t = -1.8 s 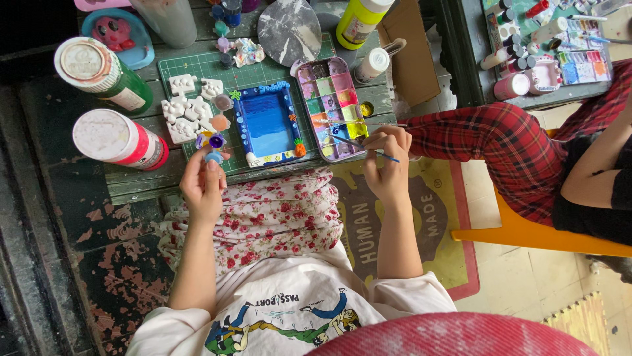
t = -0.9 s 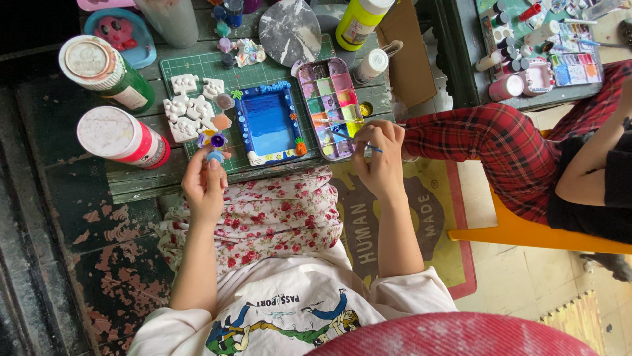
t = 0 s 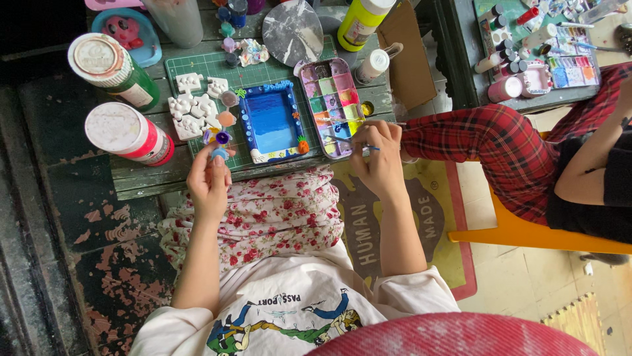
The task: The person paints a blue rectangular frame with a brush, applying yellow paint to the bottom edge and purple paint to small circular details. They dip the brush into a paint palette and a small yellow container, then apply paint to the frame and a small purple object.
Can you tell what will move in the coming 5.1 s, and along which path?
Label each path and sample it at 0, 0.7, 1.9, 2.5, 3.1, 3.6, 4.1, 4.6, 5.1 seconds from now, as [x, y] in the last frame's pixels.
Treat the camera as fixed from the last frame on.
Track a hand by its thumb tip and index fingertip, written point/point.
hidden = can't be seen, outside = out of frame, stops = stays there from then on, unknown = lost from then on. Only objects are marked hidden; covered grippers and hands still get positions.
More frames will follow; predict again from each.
strip of small paint pots: [224, 129] [234, 129] [290, 135] [298, 140] [297, 140] [298, 140] [297, 146] [297, 148] [292, 147]
blue-handled paintbrush: [354, 142] [364, 142] [358, 190] [332, 182] [328, 181] [326, 177] [329, 166] [322, 173] [319, 174]
left hand: [219, 157]/[221, 141] [228, 158]/[230, 143] [278, 167]/[277, 152] [282, 172]/[277, 142] [282, 171]/[279, 142] [281, 171]/[276, 141] [278, 173]/[276, 144] [275, 168]/[276, 145] [271, 166]/[274, 145]
right hand: [357, 147]/[357, 141] [368, 141]/[371, 141] [377, 199]/[373, 197] [345, 188]/[343, 188] [338, 184]/[336, 184] [333, 185]/[332, 180] [342, 167]/[339, 167] [334, 172]/[331, 170] [332, 175]/[326, 173]

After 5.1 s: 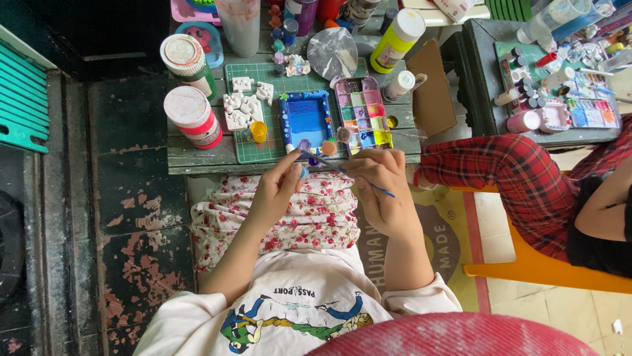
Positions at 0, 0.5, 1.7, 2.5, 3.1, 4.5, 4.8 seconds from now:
strip of small paint pots: [321, 153] [315, 154] [311, 153] [310, 156] [302, 147] stops
blue-handled paintbrush: [347, 172] [340, 176] [343, 170] [339, 183] [330, 165] [326, 176] [331, 172]
left hand: [300, 168]/[305, 151] [293, 169]/[298, 153] [288, 170]/[292, 151] [288, 172]/[291, 150] [281, 163]/[283, 144] stops
right hand: [358, 175]/[353, 171] [349, 179]/[345, 175] [350, 171]/[354, 170] [349, 187]/[349, 184] [341, 170]/[338, 167] [336, 177]/[332, 173] [340, 175]/[340, 174]

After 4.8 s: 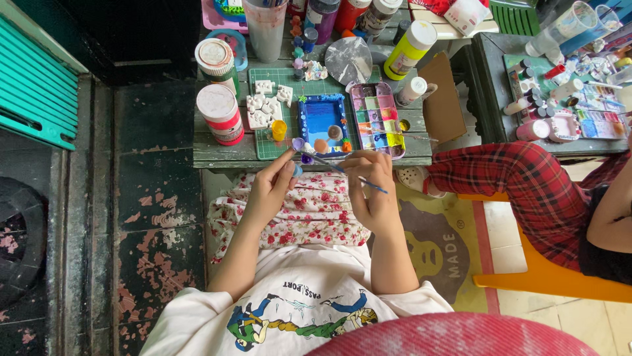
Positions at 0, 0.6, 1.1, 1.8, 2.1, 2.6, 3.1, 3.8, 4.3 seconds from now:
strip of small paint pots: [314, 152] [314, 152] [314, 153] [313, 151] [307, 134] [335, 140] [334, 144] [327, 79] [322, 87]
blue-handled paintbrush: [346, 171] [341, 177] [345, 178] [365, 160] [378, 165] [381, 169] [367, 158] [415, 153] [416, 155]
left hand: [294, 165]/[297, 149] [294, 167]/[295, 149] [294, 168]/[295, 150] [293, 168]/[298, 155] [290, 154]/[298, 152] [315, 158]/[321, 143] [313, 160]/[317, 140] [316, 94]/[305, 81] [308, 88]/[307, 72]
right hand: [355, 174]/[354, 173] [352, 181]/[351, 177] [353, 179]/[351, 175] [389, 162]/[386, 164] [409, 166]/[403, 164] [392, 173]/[395, 172] [374, 163]/[375, 158] [434, 160]/[433, 160] [434, 162]/[431, 160]

